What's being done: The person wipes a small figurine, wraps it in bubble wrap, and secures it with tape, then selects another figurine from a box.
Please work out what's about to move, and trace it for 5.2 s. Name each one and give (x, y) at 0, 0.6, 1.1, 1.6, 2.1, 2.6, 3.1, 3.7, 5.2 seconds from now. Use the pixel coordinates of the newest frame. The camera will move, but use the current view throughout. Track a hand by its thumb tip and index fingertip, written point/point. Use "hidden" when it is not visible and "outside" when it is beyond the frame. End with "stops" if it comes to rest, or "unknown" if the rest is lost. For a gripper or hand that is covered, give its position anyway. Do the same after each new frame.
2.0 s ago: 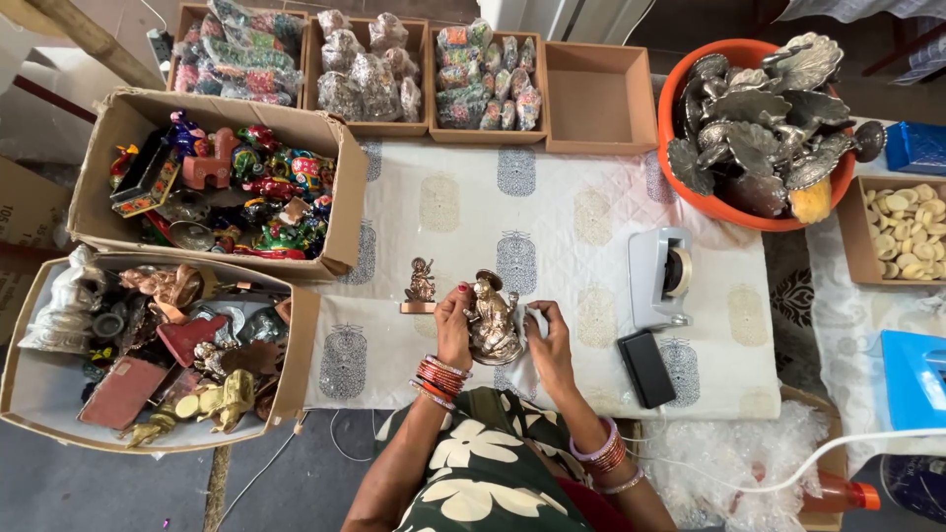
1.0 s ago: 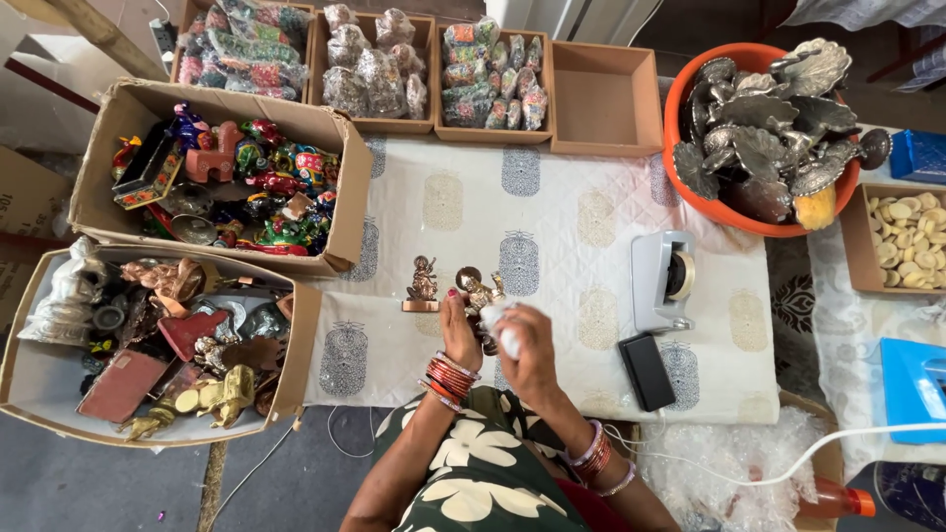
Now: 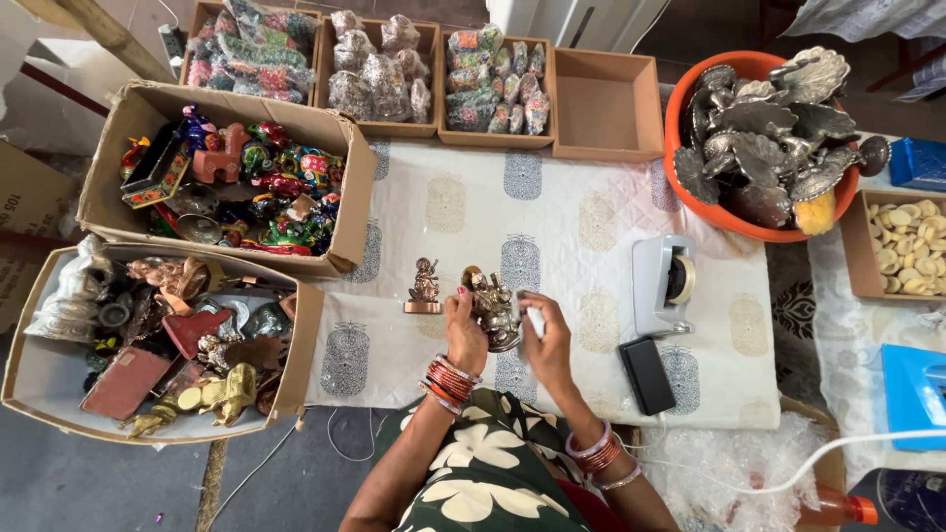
white wiping cloth: (529, 325) (526, 334) (536, 353) (511, 353) (567, 321) (567, 321) (544, 330) (559, 335) (625, 340)
left hand: (463, 289)/(463, 304) (475, 293)/(479, 296) (469, 292)/(484, 297) (453, 290)/(457, 287) (515, 317)/(489, 276) (505, 322)/(498, 289) (532, 312)/(533, 299) (514, 361)/(529, 358) (611, 339)/(610, 328)
right hand: (523, 317)/(522, 305) (522, 334)/(518, 316) (537, 314)/(532, 304) (530, 316)/(517, 306) (602, 306)/(579, 298) (622, 305)/(580, 292) (609, 308)/(568, 294) (592, 320)/(602, 310) (649, 329)/(642, 323)

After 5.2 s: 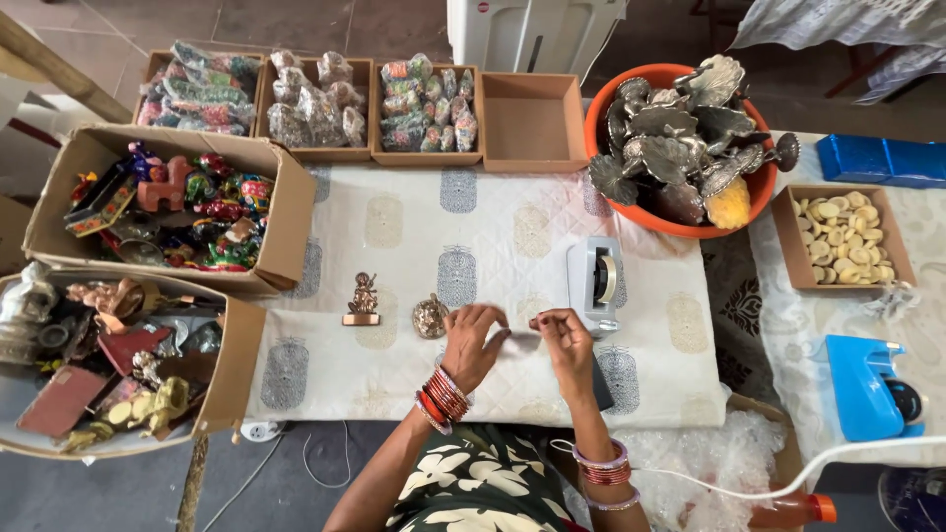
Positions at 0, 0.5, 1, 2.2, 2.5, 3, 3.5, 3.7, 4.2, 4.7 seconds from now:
bronze seated deity figurine: (430, 318) (430, 318) (430, 318) (425, 314) (433, 316) (428, 314) (440, 318) (453, 336) (434, 326) (424, 314)
white wiping cloth: (520, 334) (479, 356) (468, 348) (498, 347) (482, 360) (496, 359) (536, 359) (507, 339) (450, 324) (431, 304)
left hand: (506, 334)/(503, 322) (447, 339)/(448, 333) (440, 356)/(442, 338) (440, 344)/(414, 295) (446, 339)/(426, 290) (440, 348)/(407, 296) (454, 341)/(432, 306) (463, 349)/(457, 315) (420, 309)/(449, 303) (410, 296)/(437, 304)
right hand: (542, 323)/(539, 318) (499, 346)/(507, 330) (480, 338)/(492, 331) (517, 339)/(521, 325) (500, 364)/(503, 329) (500, 336)/(510, 343) (560, 362)/(545, 351) (504, 348)/(489, 348) (437, 336)/(454, 316) (410, 325)/(441, 296)

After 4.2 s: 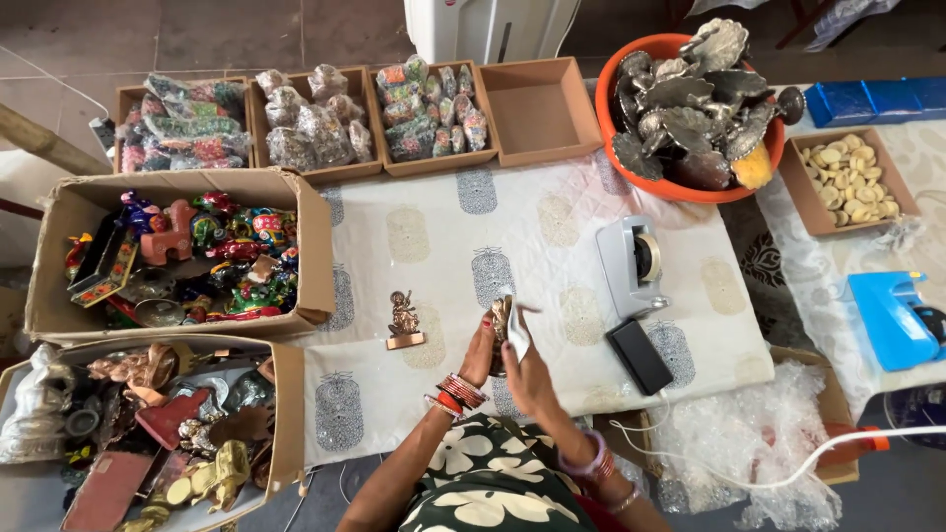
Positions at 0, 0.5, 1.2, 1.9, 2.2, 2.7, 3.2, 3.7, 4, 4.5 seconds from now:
bronze seated deity figurine: (500, 334) (491, 325) (482, 305) (499, 316) (483, 300) (480, 299) (478, 299) (485, 307) stops
white wiping cloth: (517, 330) (509, 313) (494, 323) (520, 309) (496, 329) (493, 338) (494, 331) (511, 318) (509, 323) (502, 322)
left hand: (486, 320)/(504, 308) (477, 309)/(498, 311) (468, 294)/(473, 300) (492, 298)/(489, 299) (475, 287)/(471, 287) (473, 293)/(464, 290) (469, 293)/(462, 290) (491, 300)/(464, 294) (491, 300)/(467, 290) (483, 299)/(478, 297)
right hand: (510, 344)/(515, 320) (495, 339)/(515, 303) (488, 359)/(498, 318) (514, 312)/(514, 281) (484, 359)/(502, 317) (481, 368)/(498, 327) (488, 361)/(493, 320) (507, 322)/(495, 330) (504, 329)/(498, 318) (497, 331)/(500, 293)

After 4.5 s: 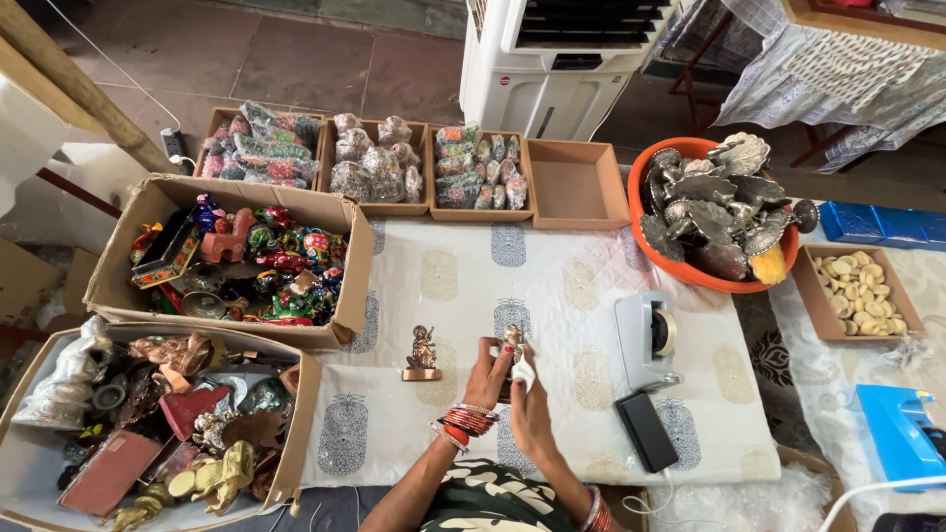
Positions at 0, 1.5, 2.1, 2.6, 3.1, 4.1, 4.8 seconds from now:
bronze seated deity figurine: (511, 355) (498, 344) (494, 342) (504, 350) (516, 372) (504, 366) (504, 365)
white wiping cloth: (523, 371) (511, 383) (507, 380) (512, 371) (536, 364) (522, 388) (517, 374)
left hand: (506, 348)/(500, 345) (485, 340)/(489, 343) (482, 343)/(485, 346) (494, 345)/(502, 349) (501, 350)/(510, 356) (478, 349)/(487, 344) (501, 362)/(500, 356)
right hand: (519, 378)/(524, 344) (508, 394)/(518, 362) (500, 403)/(508, 362) (510, 384)/(518, 355) (537, 369)/(532, 357) (529, 374)/(502, 377) (528, 375)/(516, 391)

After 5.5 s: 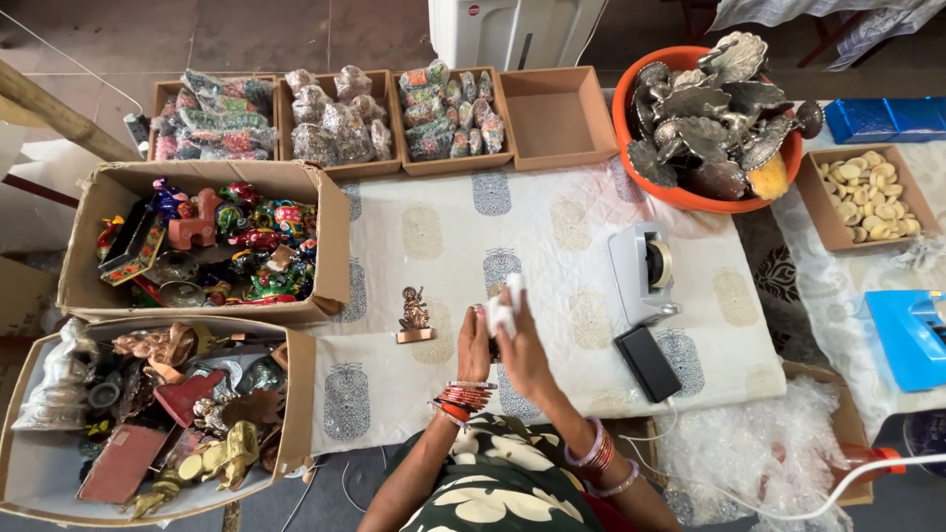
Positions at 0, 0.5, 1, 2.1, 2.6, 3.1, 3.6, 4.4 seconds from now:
bronze seated deity figurine: (492, 334) (501, 327) (514, 334) (497, 317) (490, 334) (512, 342) (512, 335) (496, 317)
white wiping cloth: (504, 307) (520, 323) (532, 343) (507, 337) (533, 366) (537, 349) (530, 327) (506, 336)
left hand: (481, 312)/(490, 319) (478, 311)/(494, 315) (489, 313)/(505, 322) (482, 314)/(485, 319) (464, 316)/(481, 323) (483, 324)/(499, 329) (504, 321)/(504, 331) (485, 311)/(490, 318)
right hand: (500, 320)/(510, 283) (525, 334)/(518, 358) (538, 330)/(514, 333) (503, 355)/(517, 321) (542, 337)/(547, 360) (539, 332)/(517, 349) (528, 331)/(522, 322) (498, 369)/(500, 329)

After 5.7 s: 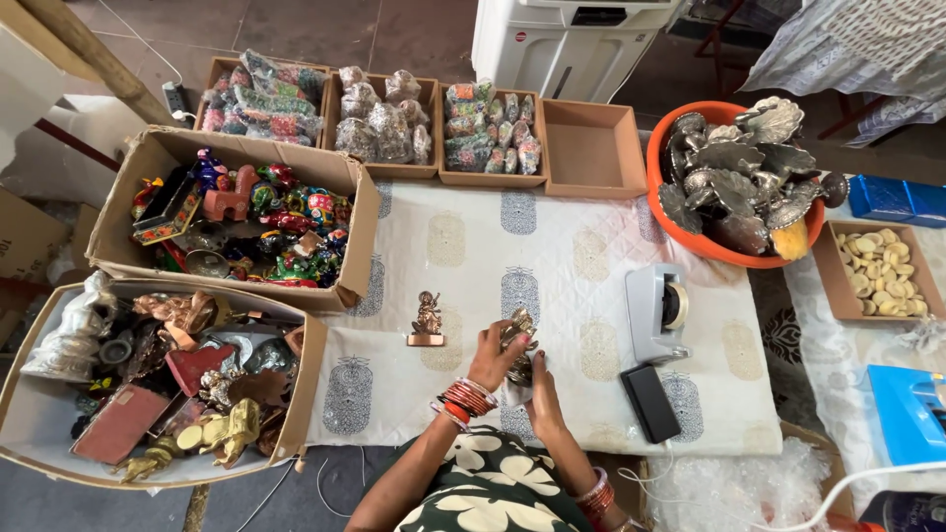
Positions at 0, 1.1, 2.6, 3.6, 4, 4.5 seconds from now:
bronze seated deity figurine: (519, 349) (503, 358) (500, 329) stops
white wiping cloth: (519, 387) (523, 324) (601, 369) stops
piece of bubble wrap: hidden hidden hidden outside outside (678, 444)
left hand: (525, 337)/(507, 322) (502, 338)/(510, 347) (476, 341)/(469, 317) (471, 341)/(465, 336) (574, 384)/(580, 372) (671, 400)/(676, 391)
right hand: (540, 354)/(512, 364) (525, 343)/(525, 323) (738, 474)/(749, 481) outside outside/(850, 529) (713, 416)/(714, 400)

